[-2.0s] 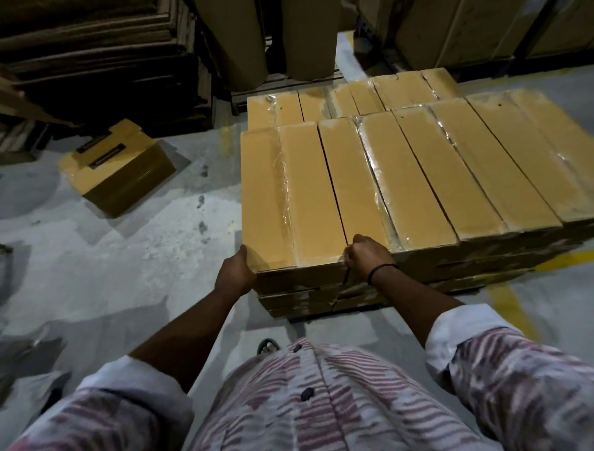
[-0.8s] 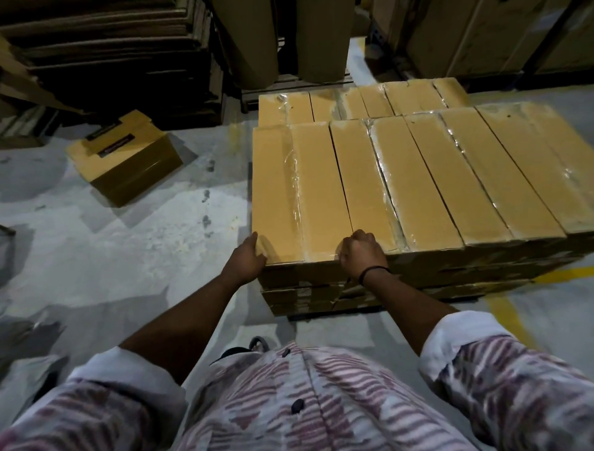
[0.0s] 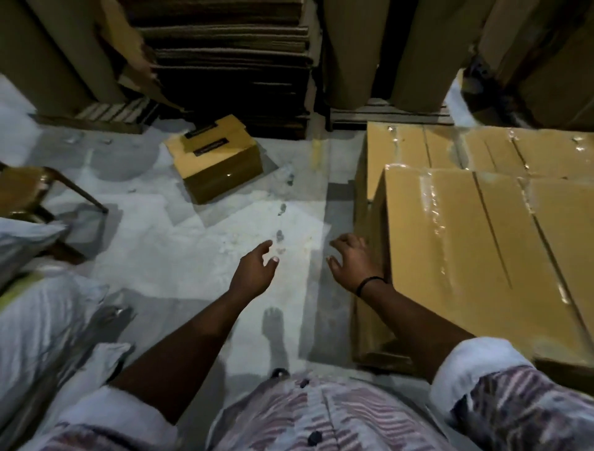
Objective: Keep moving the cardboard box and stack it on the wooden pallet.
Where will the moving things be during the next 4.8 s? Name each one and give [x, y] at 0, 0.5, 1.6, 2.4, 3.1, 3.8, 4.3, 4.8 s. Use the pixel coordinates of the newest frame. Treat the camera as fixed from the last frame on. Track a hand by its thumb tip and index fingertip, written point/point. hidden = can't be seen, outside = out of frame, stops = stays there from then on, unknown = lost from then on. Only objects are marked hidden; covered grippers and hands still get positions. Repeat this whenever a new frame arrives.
yellow-brown Crompton cardboard box: [219, 165] [219, 165] [219, 165] [219, 165] [218, 169] [217, 174] [238, 196] [252, 182]
left hand: [276, 259]/[270, 243] [195, 236]/[193, 228] [185, 124]/[184, 126] [193, 94]/[193, 97] [231, 130]/[229, 133] [238, 148]/[234, 156] [243, 164]/[247, 178] [250, 152]/[257, 170]
right hand: [330, 257]/[334, 245] [245, 229]/[249, 220] [210, 114]/[214, 113] [213, 79]/[214, 82] [224, 128]/[217, 130] [224, 143]/[217, 138] [234, 157]/[232, 160] [248, 148]/[233, 149]

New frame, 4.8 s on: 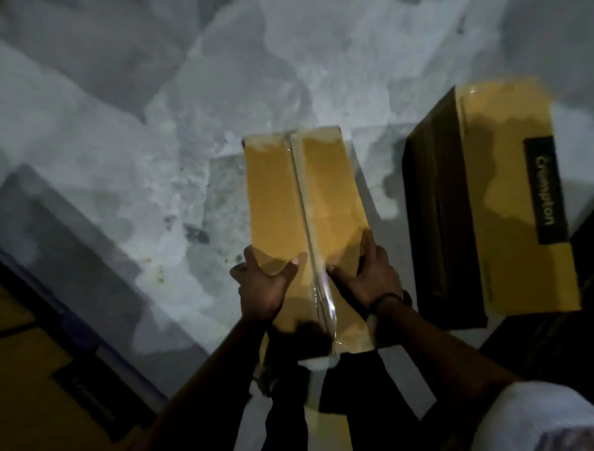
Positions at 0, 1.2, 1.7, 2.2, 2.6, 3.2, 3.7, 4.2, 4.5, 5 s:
yellow-brown Crompton cardboard box: [308, 242] hidden hidden outside outside outside outside outside outside outside

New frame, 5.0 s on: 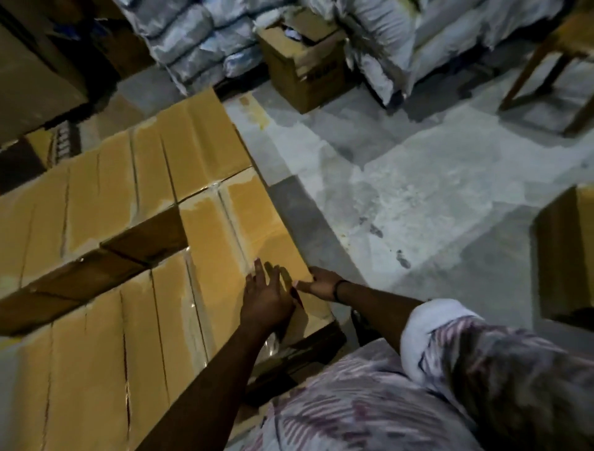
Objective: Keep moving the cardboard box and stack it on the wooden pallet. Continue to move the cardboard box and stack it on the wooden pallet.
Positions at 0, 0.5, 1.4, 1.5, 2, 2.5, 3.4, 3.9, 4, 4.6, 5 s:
yellow-brown Crompton cardboard box: [249, 263] [245, 274] [254, 278] [256, 278] [261, 274] [261, 274] [247, 271] [254, 265] [250, 265] [280, 224] [280, 224]
left hand: [296, 295]/[275, 263] [308, 265]/[287, 237] [235, 255]/[202, 258] [233, 264]/[205, 266] [236, 269]/[200, 257] [238, 269]/[202, 259] [320, 286]/[290, 247] [327, 332]/[303, 301] [338, 331]/[318, 301] [476, 311]/[454, 276] [591, 273]/[560, 241]
right hand: [290, 279]/[307, 268] [301, 238]/[300, 266] [277, 221]/[283, 229] [274, 228]/[285, 230] [272, 233]/[290, 225] [269, 230]/[288, 224] [292, 267]/[285, 241] [323, 334]/[314, 296] [338, 332]/[330, 296] [512, 310]/[526, 287] outside

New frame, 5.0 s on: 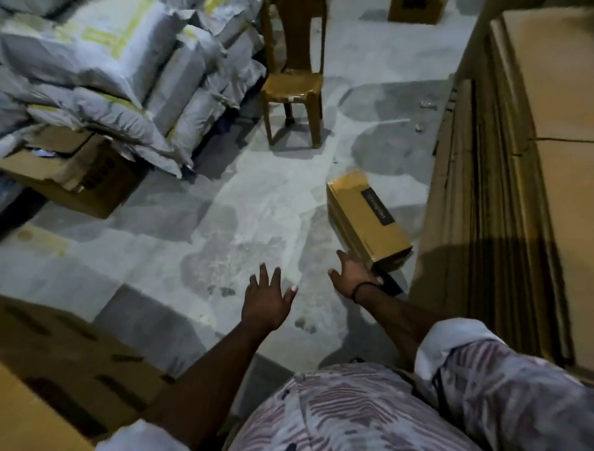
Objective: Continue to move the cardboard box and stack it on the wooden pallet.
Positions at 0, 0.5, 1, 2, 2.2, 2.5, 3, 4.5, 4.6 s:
yellow-brown Crompton cardboard box: [368, 223] [368, 223] [364, 218] [329, 248] [330, 248] [324, 235] [260, 207] outside outside
left hand: [294, 286]/[276, 268] [333, 240]/[323, 229] [345, 208]/[338, 207] [328, 222]/[316, 226] [319, 223]/[310, 222] [307, 198]/[284, 198] [239, 177]/[206, 172] unknown
right hand: [330, 269]/[340, 251] [361, 243]/[373, 234] [358, 216]/[369, 213] [342, 221]/[357, 221] [335, 224]/[350, 216] [315, 200]/[332, 191] [241, 175]/[256, 156] outside outside

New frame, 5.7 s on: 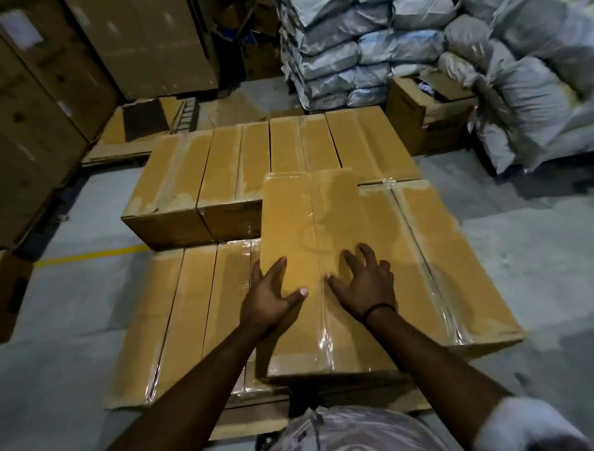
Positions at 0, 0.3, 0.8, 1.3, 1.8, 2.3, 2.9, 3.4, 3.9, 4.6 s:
yellow-brown Crompton cardboard box: [320, 274] [328, 277] [326, 276] [331, 275] [333, 275] [333, 276] [334, 276] [332, 275] [333, 274] [336, 279]
left hand: [305, 291]/[280, 256] [303, 325]/[294, 288] [316, 375]/[296, 312] [312, 373]/[298, 314] [307, 370]/[296, 315] [307, 370]/[296, 315] [305, 370]/[296, 316] [298, 371]/[297, 315] [298, 370]/[296, 318] [306, 353]/[296, 330]
right hand: [328, 276]/[345, 253] [342, 308]/[359, 272] [365, 359]/[372, 298] [380, 364]/[376, 303] [386, 358]/[375, 303] [396, 351]/[376, 303] [402, 353]/[375, 305] [372, 357]/[373, 304] [372, 356]/[374, 305] [348, 355]/[350, 311]

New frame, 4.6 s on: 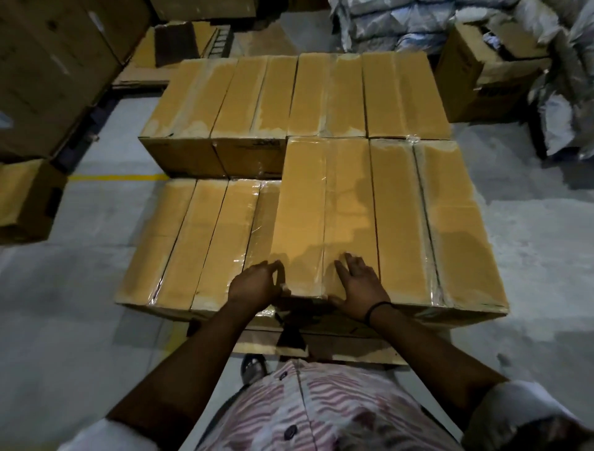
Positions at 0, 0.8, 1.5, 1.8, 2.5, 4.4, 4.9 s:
yellow-brown Crompton cardboard box: [326, 219] [261, 234] hidden hidden hidden hidden hidden
left hand: [287, 285]/[282, 264] [73, 341]/[71, 338] outside outside outside unknown
right hand: [326, 293]/[338, 256] [113, 326]/[115, 284] outside outside outside unknown

